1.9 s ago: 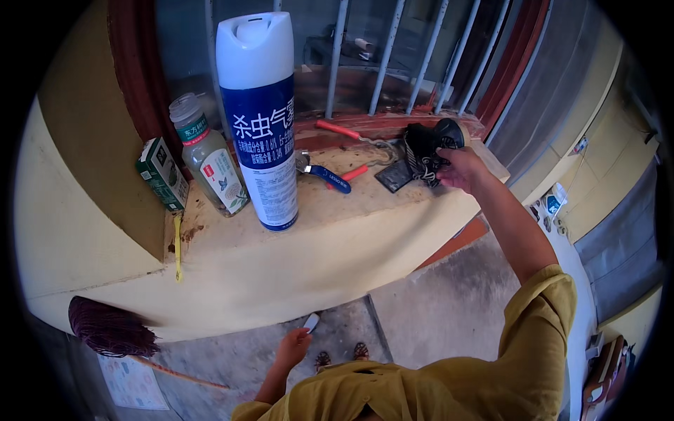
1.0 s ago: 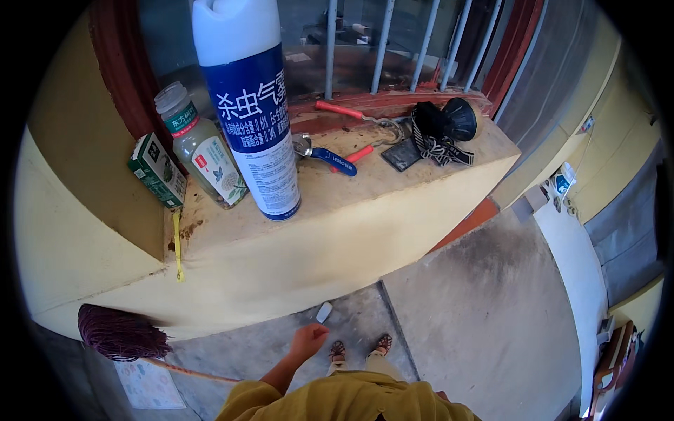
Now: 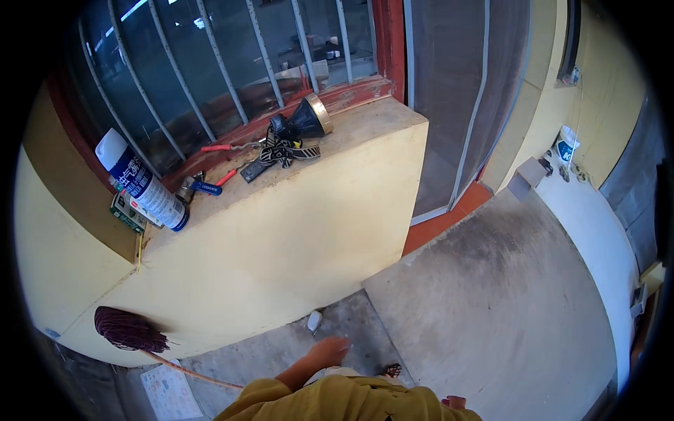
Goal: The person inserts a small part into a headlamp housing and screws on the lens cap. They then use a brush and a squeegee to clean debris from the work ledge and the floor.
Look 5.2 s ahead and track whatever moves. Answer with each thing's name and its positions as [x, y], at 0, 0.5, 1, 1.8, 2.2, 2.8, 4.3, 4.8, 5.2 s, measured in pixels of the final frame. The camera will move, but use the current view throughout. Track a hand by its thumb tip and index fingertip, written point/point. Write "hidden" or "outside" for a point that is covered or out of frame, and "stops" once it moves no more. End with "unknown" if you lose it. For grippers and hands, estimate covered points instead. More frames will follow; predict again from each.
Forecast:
small yellow brush: [139, 250] [139, 250] [139, 250] [134, 259] [135, 260] [138, 240] [120, 234] [139, 243] [139, 242]
left hand: [346, 349]/[349, 344] [329, 349]/[330, 340] [230, 322]/[227, 317] [136, 279]/[141, 280] [137, 279]/[144, 280] [139, 261]/[140, 262] [122, 253]/[121, 258] [137, 263]/[136, 268] [141, 258]/[139, 267]
right hand: [449, 396]/[447, 396] [450, 346]/[449, 346] [431, 343]/[435, 345] [408, 326]/[407, 326] [410, 330]/[409, 330] [408, 324]/[407, 326] [416, 314]/[414, 320] [412, 322]/[415, 320] [413, 316]/[411, 320]

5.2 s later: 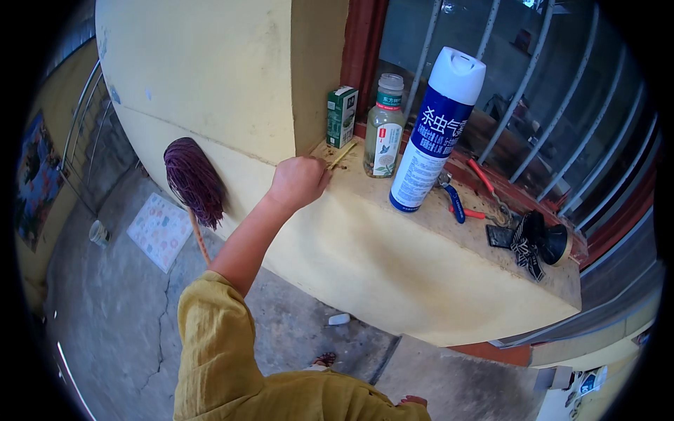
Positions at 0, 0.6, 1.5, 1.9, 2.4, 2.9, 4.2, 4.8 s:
green and white drink carton: [340, 117] [350, 99] [153, 330] [108, 387] [96, 386] [81, 380] hidden hidden
left hand: [328, 173]/[314, 176] [351, 112]/[334, 100] [163, 344]/[145, 334] [119, 396]/[109, 394] [102, 393]/[97, 393] [84, 388]/[85, 390] [103, 416]/[106, 419] unknown
right hand: [413, 397]/[407, 397] [410, 397]/[403, 398] [374, 351]/[374, 351] [280, 372]/[280, 371] [195, 334]/[197, 334] [137, 334]/[140, 334] [83, 339]/[84, 339] [63, 337]/[64, 339]

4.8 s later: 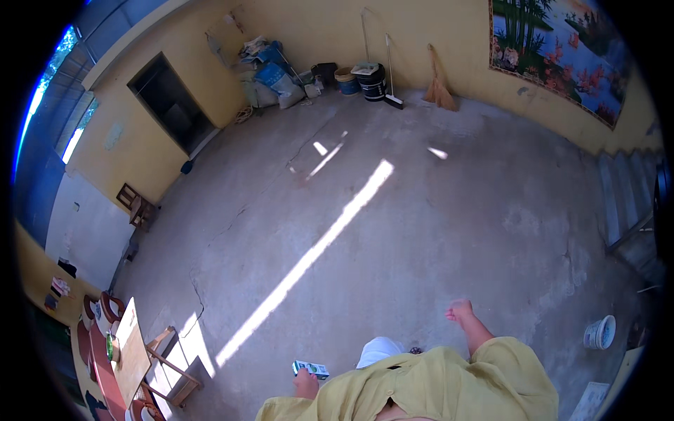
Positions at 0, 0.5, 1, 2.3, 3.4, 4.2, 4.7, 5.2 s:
green and white drink carton: [311, 369] [302, 252] [299, 200] [338, 80] hidden hidden hidden hidden
left hand: [313, 372]/[308, 372] [297, 251]/[301, 256] [292, 198]/[296, 205] [335, 78]/[334, 82] [398, 91]/[396, 92] [480, 155]/[480, 156] [515, 207]/[514, 208] [536, 291]/[535, 292]
right hand: [451, 304]/[448, 303] [464, 278]/[465, 279] [413, 161]/[414, 161] [409, 76]/[409, 78] [392, 116]/[393, 120] [374, 192]/[375, 191] [410, 251]/[412, 251] [418, 316]/[416, 314]

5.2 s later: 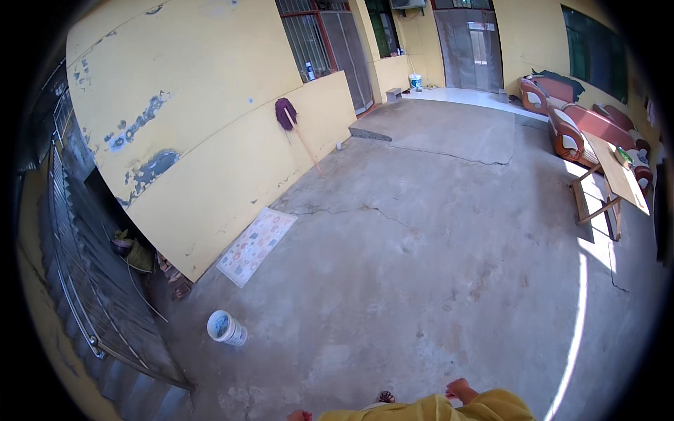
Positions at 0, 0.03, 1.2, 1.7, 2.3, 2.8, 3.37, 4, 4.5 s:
left hand: [309, 406]/[310, 406] [307, 397]/[308, 397] [321, 238]/[321, 240] [322, 209]/[322, 210] [325, 175]/[324, 176] [322, 158]/[321, 160] [307, 125]/[307, 126] [298, 90]/[297, 89] [297, 92]/[297, 93]
right hand: [449, 389]/[451, 391] [455, 388]/[455, 390] [433, 252]/[433, 253] [403, 184]/[402, 186] [402, 172]/[401, 173] [380, 144]/[380, 145] [335, 114]/[334, 115] [324, 108]/[324, 109] [330, 110]/[330, 112]

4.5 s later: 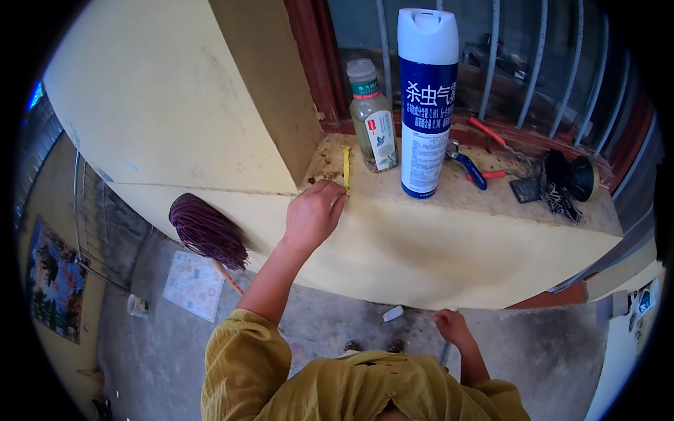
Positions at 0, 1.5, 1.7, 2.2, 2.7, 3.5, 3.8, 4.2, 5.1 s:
small yellow brush: [347, 171] hidden [324, 164] stops
clear plastic tea bottle: [372, 119] [335, 108] stops
blue and white insecticide spray can: [427, 105] [427, 105] [426, 102] [367, 82] [371, 76] stops
metal valve with blue handle: [463, 162] [463, 162] [463, 162] [463, 162] [463, 162] [438, 154] [422, 144] [404, 148] [405, 147]
left hand: [342, 198]/[340, 195] [359, 139]/[319, 112] [427, 167]/[399, 129] [387, 130]/[363, 115] [390, 124]/[365, 116] [348, 208]/[335, 177] [295, 268]/[288, 246] [287, 275]/[282, 257] [316, 300]/[313, 289]
right hand: [436, 318]/[436, 316] [421, 323]/[422, 321] [420, 325]/[421, 323] [425, 330]/[426, 327] [430, 301]/[428, 296] [445, 167]/[449, 160] [427, 153]/[434, 148] [418, 156]/[419, 145] [462, 139]/[459, 131]

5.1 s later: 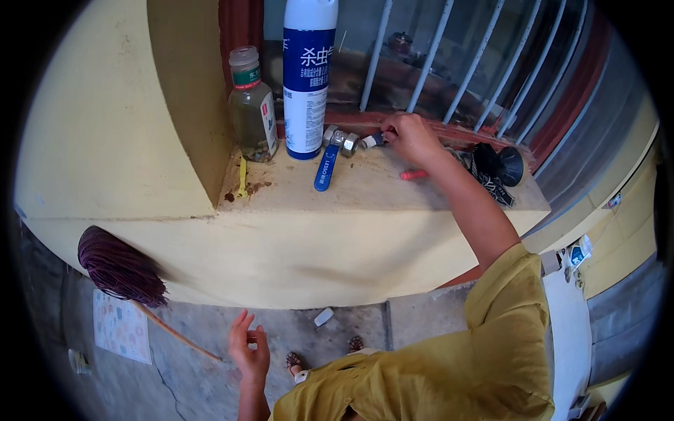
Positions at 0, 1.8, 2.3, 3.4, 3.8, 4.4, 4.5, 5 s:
black headlamp with striped strap: [496, 168] [496, 168] [496, 168] [537, 167] [555, 189] [523, 189] [520, 188] [515, 177]
small black and silver fitting: [372, 140] [383, 154] [383, 154] [383, 154] [383, 154] [383, 154] hidden hidden
flat black rectangular piece: [462, 183] [462, 183] [462, 183] [467, 181] [458, 150] [453, 132] [448, 132] [449, 154]
small silver metal cylinder: hidden [457, 154] [457, 154] [457, 154] [457, 154] [457, 154] [436, 143] [427, 164]
left hand: [258, 329]/[252, 318] [299, 299]/[300, 288] [375, 257]/[386, 242] [460, 195]/[462, 166] [451, 161]/[455, 138] [448, 147]/[450, 123] [446, 150]/[445, 127] [454, 178]/[448, 152]
right hand: [390, 138]/[386, 130] [476, 106]/[472, 100] [535, 207]/[533, 201] [549, 175]/[551, 146] [559, 196]/[559, 166] [537, 190]/[528, 162] [535, 189]/[524, 162] [526, 187]/[510, 172]

